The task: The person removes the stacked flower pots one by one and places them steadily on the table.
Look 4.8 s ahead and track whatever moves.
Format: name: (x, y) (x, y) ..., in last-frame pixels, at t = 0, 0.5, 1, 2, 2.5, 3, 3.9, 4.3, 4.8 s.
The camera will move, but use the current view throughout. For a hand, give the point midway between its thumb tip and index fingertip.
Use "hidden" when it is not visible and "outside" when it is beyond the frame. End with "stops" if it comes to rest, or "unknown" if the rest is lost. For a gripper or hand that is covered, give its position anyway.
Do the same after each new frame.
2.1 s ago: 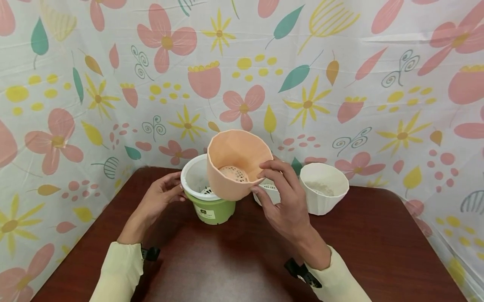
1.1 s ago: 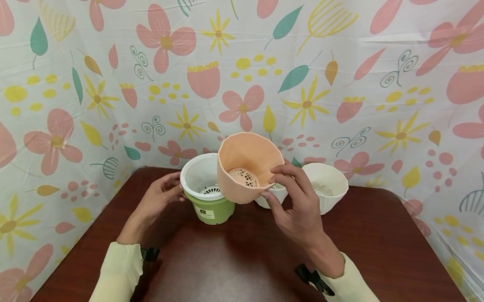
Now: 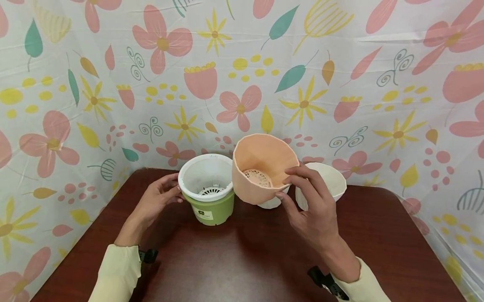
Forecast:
peach ribbed flower pot: (264, 169) (274, 168) (288, 168) (307, 170) (319, 166) (334, 162) (370, 156) (384, 155) (394, 158)
right hand: (288, 186) (300, 184) (315, 185) (334, 186) (347, 183) (362, 177) (401, 169) (416, 169) (421, 171)

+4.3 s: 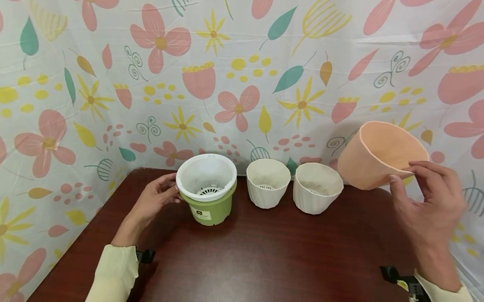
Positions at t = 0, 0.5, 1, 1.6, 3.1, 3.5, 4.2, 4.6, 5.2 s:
peach ribbed flower pot: (381, 156) (390, 159) (393, 164) (387, 171) (374, 182) (371, 185) (370, 189) stops
right hand: (412, 169) (417, 171) (417, 176) (410, 181) (392, 193) (387, 196) (386, 199) stops

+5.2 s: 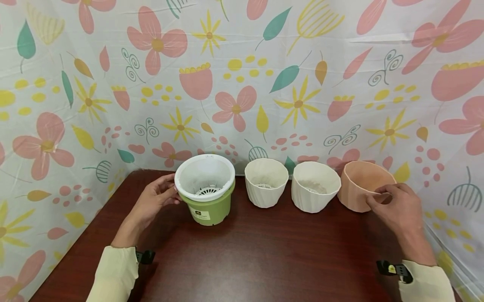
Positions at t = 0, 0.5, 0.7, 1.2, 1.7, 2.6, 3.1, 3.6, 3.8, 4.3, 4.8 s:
right hand: (381, 196) (384, 195) (385, 193) (385, 188) (378, 184) (362, 181) (351, 178) (345, 176) (344, 175) (337, 174) (324, 174)

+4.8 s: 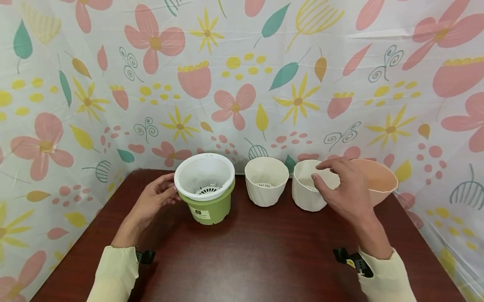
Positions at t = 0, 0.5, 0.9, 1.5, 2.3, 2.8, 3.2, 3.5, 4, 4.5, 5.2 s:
right hand: (324, 172) (308, 171) (297, 172) (281, 174) (262, 176) (248, 177) (239, 179) (234, 182) (228, 186) (223, 190) (222, 193)

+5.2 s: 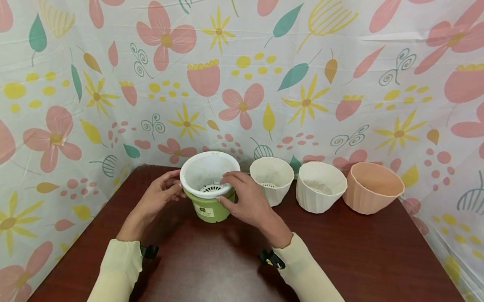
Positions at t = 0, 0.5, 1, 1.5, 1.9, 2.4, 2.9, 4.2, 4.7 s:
white round-rimmed pot with slotted base: (210, 179) (210, 178) (210, 178) (210, 178) (210, 178) (210, 176) (210, 172) (213, 165) (215, 162)
right hand: (228, 192) (230, 192) (231, 191) (232, 189) (231, 190) (232, 188) (232, 184) (236, 177) (239, 175)

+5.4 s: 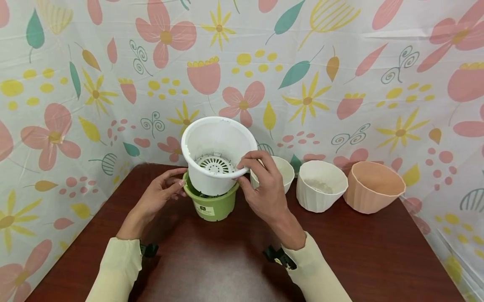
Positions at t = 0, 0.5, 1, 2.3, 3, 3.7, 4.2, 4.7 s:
white round-rimmed pot with slotted base: (218, 157) (220, 158) (226, 159) (241, 170) (249, 182) (255, 191) (263, 197) (269, 203)
right hand: (244, 172) (247, 172) (252, 174) (270, 186) (281, 200) (288, 213) (298, 219) (304, 226)

